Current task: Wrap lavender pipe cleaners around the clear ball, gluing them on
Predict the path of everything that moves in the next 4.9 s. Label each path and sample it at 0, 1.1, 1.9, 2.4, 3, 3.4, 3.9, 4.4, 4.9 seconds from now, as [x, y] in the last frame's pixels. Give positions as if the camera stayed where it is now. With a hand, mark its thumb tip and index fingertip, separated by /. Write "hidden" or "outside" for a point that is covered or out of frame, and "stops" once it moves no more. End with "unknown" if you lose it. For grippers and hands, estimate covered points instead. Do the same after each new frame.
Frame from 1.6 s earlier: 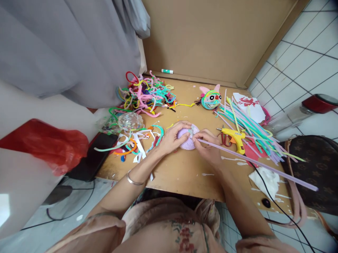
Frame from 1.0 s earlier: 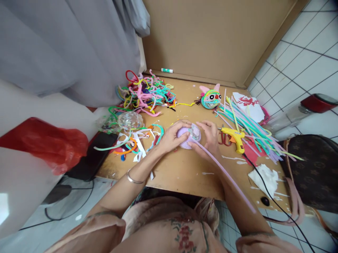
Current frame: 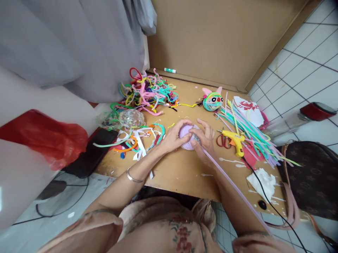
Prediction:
long lavender pipe cleaner: [231, 182] [231, 178] [237, 176] [235, 176] [223, 175] [226, 178] [222, 180] [227, 178] [227, 174]
right hand: [192, 140]/[188, 131] [191, 138]/[190, 129] [193, 139]/[193, 125] [191, 138]/[191, 129] [191, 139]/[192, 127] [190, 139]/[191, 128] stops

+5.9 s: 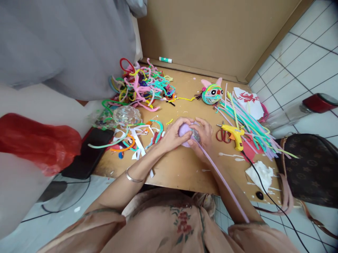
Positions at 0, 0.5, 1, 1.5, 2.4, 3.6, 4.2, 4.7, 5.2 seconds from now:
long lavender pipe cleaner: [222, 179] [222, 175] [222, 177] [220, 175] [236, 142] [247, 129] [233, 109] [228, 98] [230, 100]
right hand: [188, 139]/[188, 127] [188, 139]/[189, 126] [190, 141]/[190, 130] [192, 140]/[193, 139] [197, 136]/[198, 137] [194, 134]/[192, 126] [194, 132]/[188, 123] [192, 131]/[185, 125] [193, 130]/[186, 125]

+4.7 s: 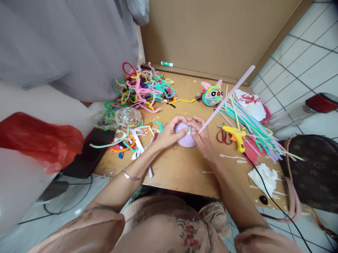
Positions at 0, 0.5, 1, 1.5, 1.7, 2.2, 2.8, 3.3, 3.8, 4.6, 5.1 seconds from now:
long lavender pipe cleaner: [227, 98] [229, 100] [229, 102] [231, 113] [230, 108] [229, 108] [231, 114] [230, 119] [231, 121] [235, 130] [236, 133]
left hand: [188, 131]/[186, 125] [187, 131]/[186, 125] [187, 131]/[186, 124] [187, 132]/[185, 123] [187, 131]/[185, 123] [188, 131]/[186, 123] [190, 133]/[190, 123] [193, 141]/[191, 122] [193, 141]/[189, 122] [191, 136]/[190, 124] [195, 146]/[192, 123]
right hand: [191, 131]/[184, 126] [192, 131]/[185, 126] [192, 131]/[186, 125] [193, 131]/[191, 121] [192, 131]/[188, 123] [193, 130]/[188, 124] [195, 129]/[190, 123] [195, 130]/[195, 121] [194, 130]/[195, 119] [198, 128]/[197, 120] [198, 128]/[199, 121]

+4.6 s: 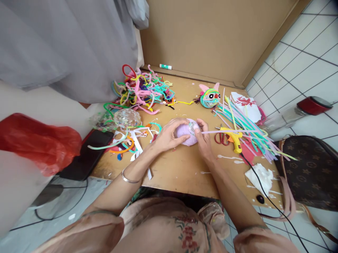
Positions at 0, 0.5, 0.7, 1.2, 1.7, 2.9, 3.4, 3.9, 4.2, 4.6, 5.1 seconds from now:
long lavender pipe cleaner: [232, 131] [233, 134] [233, 134] [227, 145] [234, 150] [231, 142] [233, 142] [233, 144] [232, 153] [234, 145] [235, 146]
left hand: [190, 137]/[189, 125] [193, 147]/[191, 125] [193, 147]/[192, 125] [185, 148]/[188, 126] [186, 147]/[189, 128] [186, 146]/[191, 128] [185, 146]/[191, 128] [191, 147]/[191, 129] [188, 145]/[190, 128] stops
right hand: [196, 129]/[196, 121] [197, 129]/[198, 123] [196, 129]/[197, 126] [195, 133]/[197, 137] [198, 136]/[199, 138] [190, 141]/[183, 133] [191, 141]/[185, 133] [191, 141]/[185, 133] [193, 145]/[186, 138] [202, 140]/[198, 140] [230, 140]/[234, 137]

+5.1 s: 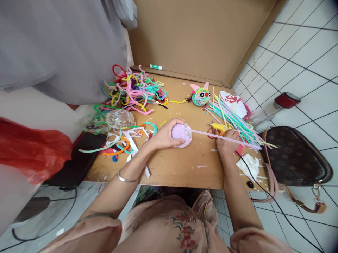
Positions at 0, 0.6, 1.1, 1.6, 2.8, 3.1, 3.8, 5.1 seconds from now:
long lavender pipe cleaner: [226, 138] [227, 140] [218, 135] [218, 136] [224, 100] [229, 128] [231, 137] [226, 150]
yellow hot glue gun: [223, 130] [229, 126] [225, 126] stops
left hand: [183, 142]/[184, 126] [184, 143]/[186, 125] [185, 141]/[187, 124] [185, 141]/[187, 124] [181, 134]/[177, 119] [185, 139]/[183, 122] [183, 143]/[185, 127] [179, 129]/[184, 127]
right hand: [222, 135]/[225, 132] [228, 135]/[233, 133] [224, 133]/[229, 131] [222, 129]/[228, 122] [211, 134]/[207, 134] [188, 138]/[191, 122] [190, 130]/[190, 134] [188, 134]/[188, 138]

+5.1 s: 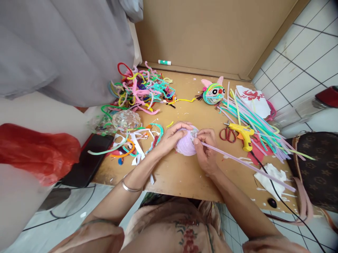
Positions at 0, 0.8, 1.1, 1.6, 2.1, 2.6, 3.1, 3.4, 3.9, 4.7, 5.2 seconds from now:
long lavender pipe cleaner: [244, 164] [243, 163] [237, 170] [238, 170] [238, 171] [238, 169] [238, 169] [238, 169] [237, 172] [241, 169] [247, 164]
left hand: [186, 134]/[192, 131] [187, 133]/[193, 130] [188, 134]/[192, 131] [188, 136]/[194, 131] [190, 135]/[194, 131] [188, 133]/[194, 130] [187, 137]/[194, 131] [187, 138]/[194, 131] [195, 151]/[194, 132] [196, 149]/[196, 132] [196, 145]/[197, 129]
right hand: [197, 140]/[196, 145] [197, 140]/[196, 145] [196, 141]/[197, 141] [196, 140]/[196, 143] [196, 141]/[197, 143] [196, 141]/[196, 142] [196, 141]/[196, 143] [196, 141]/[196, 143] [197, 143]/[197, 143] [198, 141]/[199, 145] [179, 188]/[177, 195]

